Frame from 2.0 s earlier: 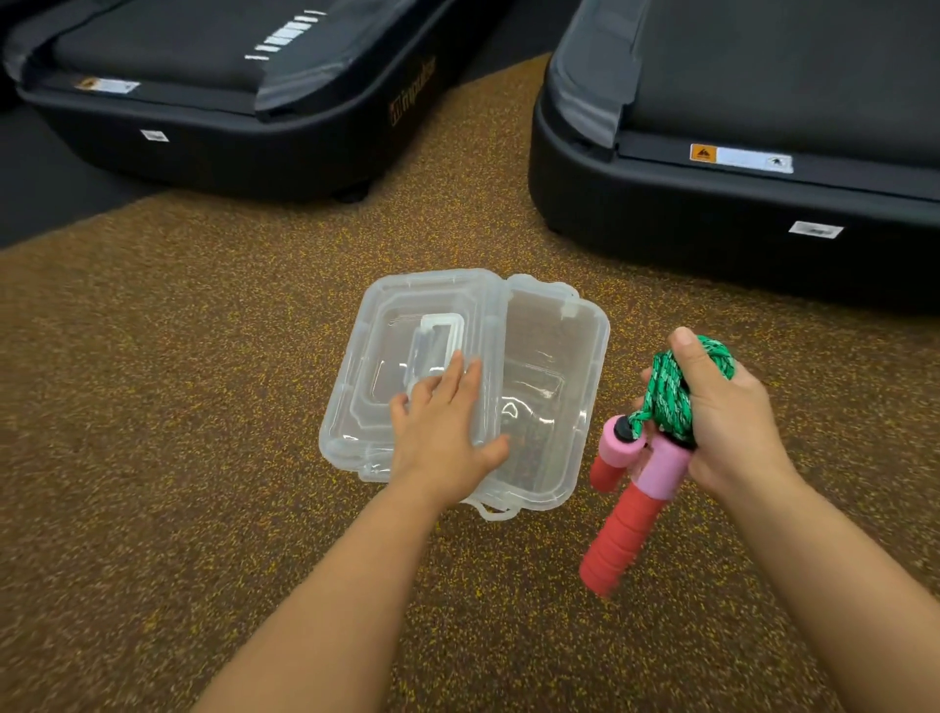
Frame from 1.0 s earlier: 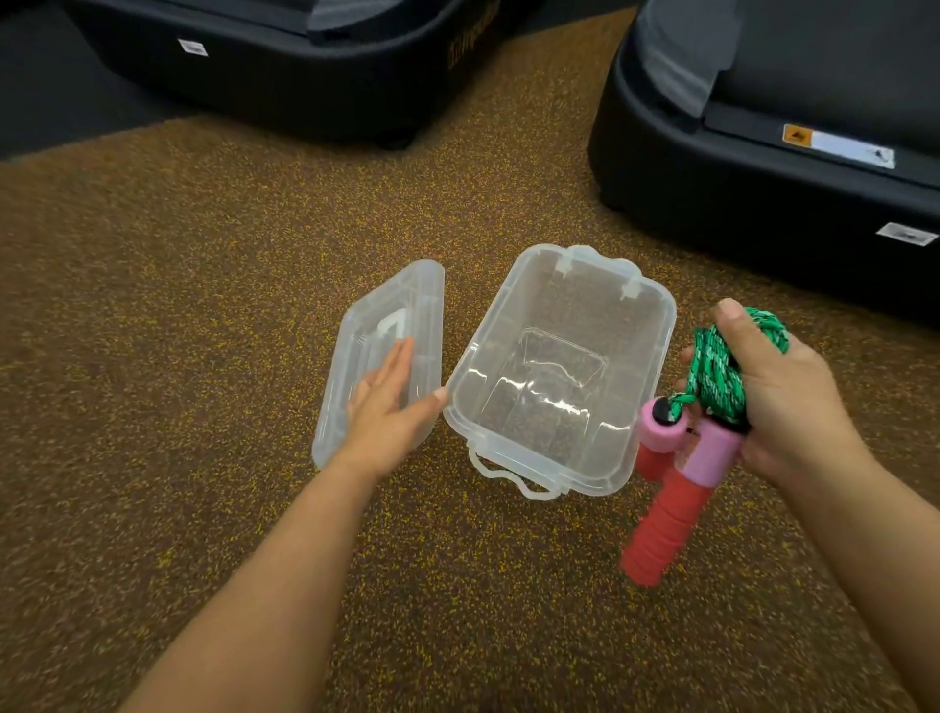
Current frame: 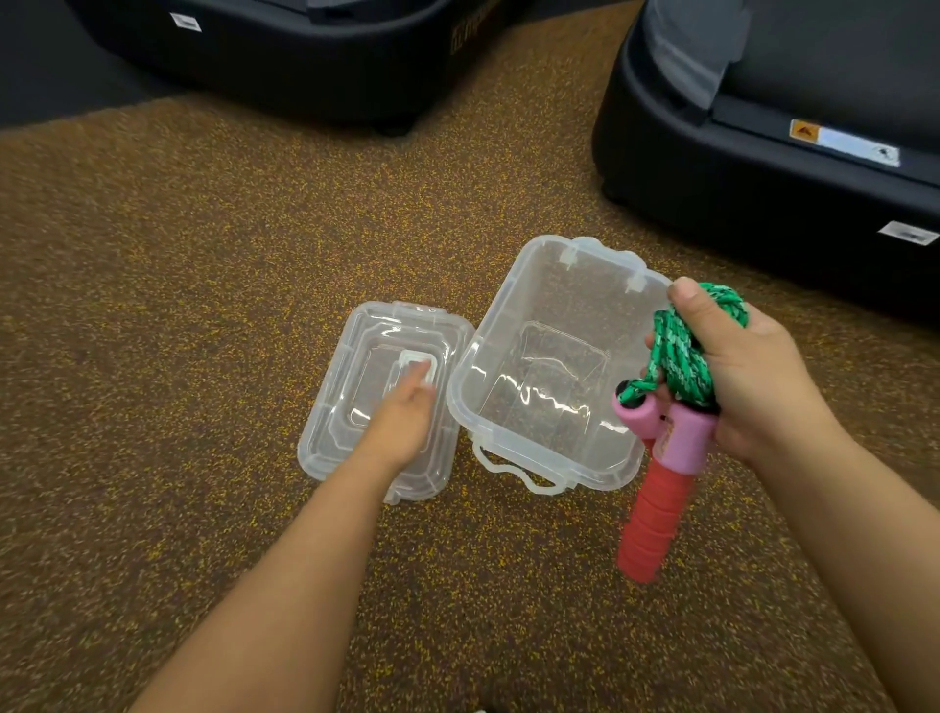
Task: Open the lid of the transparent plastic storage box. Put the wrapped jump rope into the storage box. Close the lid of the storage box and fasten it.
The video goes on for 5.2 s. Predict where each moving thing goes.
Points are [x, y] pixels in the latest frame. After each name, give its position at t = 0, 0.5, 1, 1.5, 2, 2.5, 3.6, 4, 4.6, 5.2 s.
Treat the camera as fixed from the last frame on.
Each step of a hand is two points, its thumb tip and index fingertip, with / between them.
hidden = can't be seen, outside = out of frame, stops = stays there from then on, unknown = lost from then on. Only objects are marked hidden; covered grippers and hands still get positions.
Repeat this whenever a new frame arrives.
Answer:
transparent plastic lid with white handle: [386, 400] [386, 400] [386, 400] [386, 400] [386, 400] [386, 400] [386, 400] [386, 400] [394, 396] [333, 297]
green jump rope with red and pink handles: [679, 415] [653, 358] [631, 288] [571, 343] [556, 371] [556, 379] stops
left hand: [433, 380]/[435, 352] [686, 406]/[635, 344] [642, 360]/[590, 293] [611, 398]/[536, 366] [577, 405]/[508, 379] [585, 390]/[522, 376] [540, 352]/[541, 341] [367, 345]/[384, 315] [344, 436]/[313, 397] [298, 371]/[307, 372]
right hand: [677, 276]/[672, 297] [655, 212]/[649, 245] [699, 172]/[677, 198] [603, 252]/[616, 258] [561, 312]/[576, 327] [555, 345]/[588, 341] [571, 358]/[591, 305] [398, 348]/[395, 283] [412, 478]/[437, 419] [370, 416]/[366, 334]

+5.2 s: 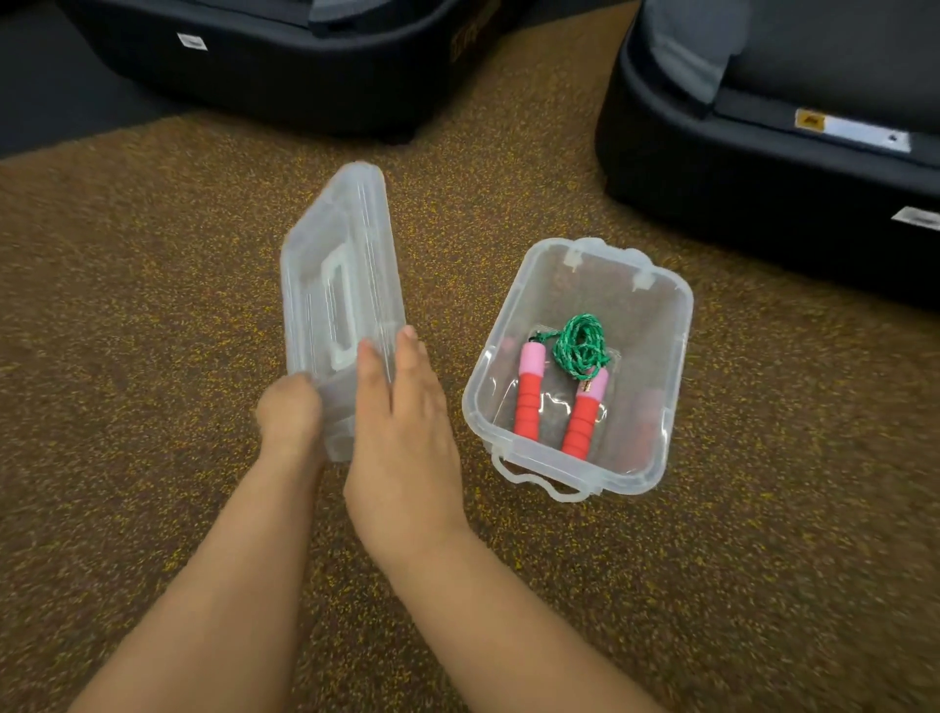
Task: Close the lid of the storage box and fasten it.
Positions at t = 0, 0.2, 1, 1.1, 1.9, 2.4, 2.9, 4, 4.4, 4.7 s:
transparent plastic lid with white handle: [342, 301] [458, 266] [586, 354] [588, 355] [590, 358] [569, 366] [569, 370] [575, 377] [587, 358] [585, 356]
left hand: [309, 377]/[318, 378] [367, 317]/[379, 316] [492, 358]/[489, 329] [506, 358]/[506, 336] [506, 333]/[486, 302] [697, 349]/[630, 260] [698, 347]/[633, 258] [615, 254]/[614, 221] [573, 517]/[557, 411] [551, 531]/[557, 415]
right hand: [383, 418]/[376, 336] [486, 393]/[524, 307] [627, 434]/[676, 394] [628, 439]/[678, 399] [652, 417]/[683, 392] [698, 249]/[661, 278] [657, 237]/[636, 258] [654, 266]/[666, 240] [618, 459]/[630, 440] [594, 491]/[637, 483]

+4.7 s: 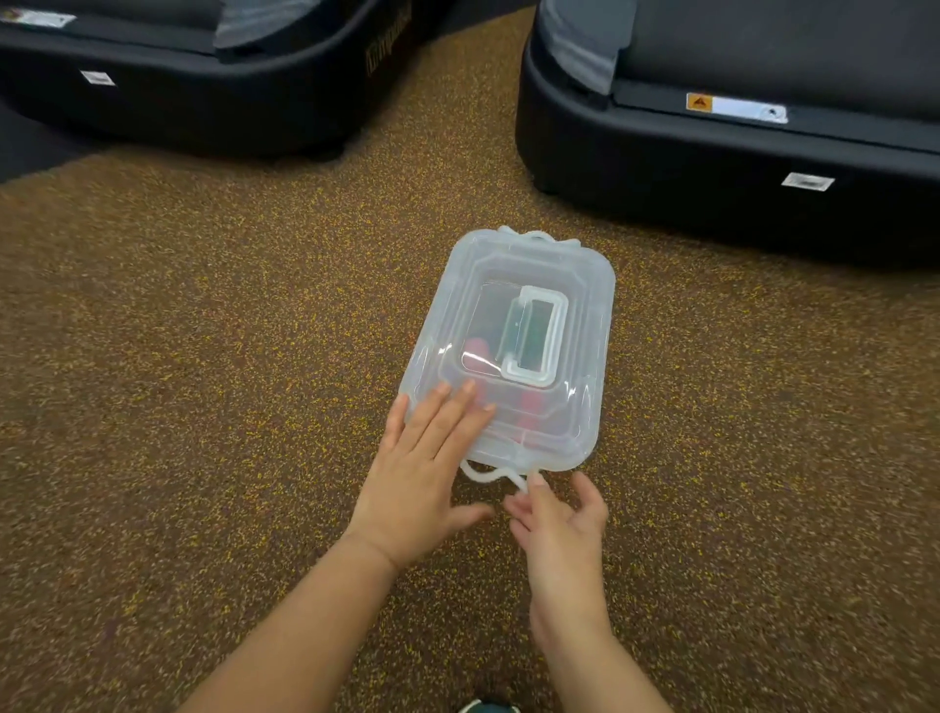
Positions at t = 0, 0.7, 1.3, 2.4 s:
left hand: [496, 515]/[488, 404] [463, 470]/[483, 394] [466, 436]/[472, 402] [692, 368]/[679, 323]
right hand: [528, 471]/[572, 458] [503, 480]/[530, 400] [505, 457]/[516, 421] [719, 405]/[732, 362]

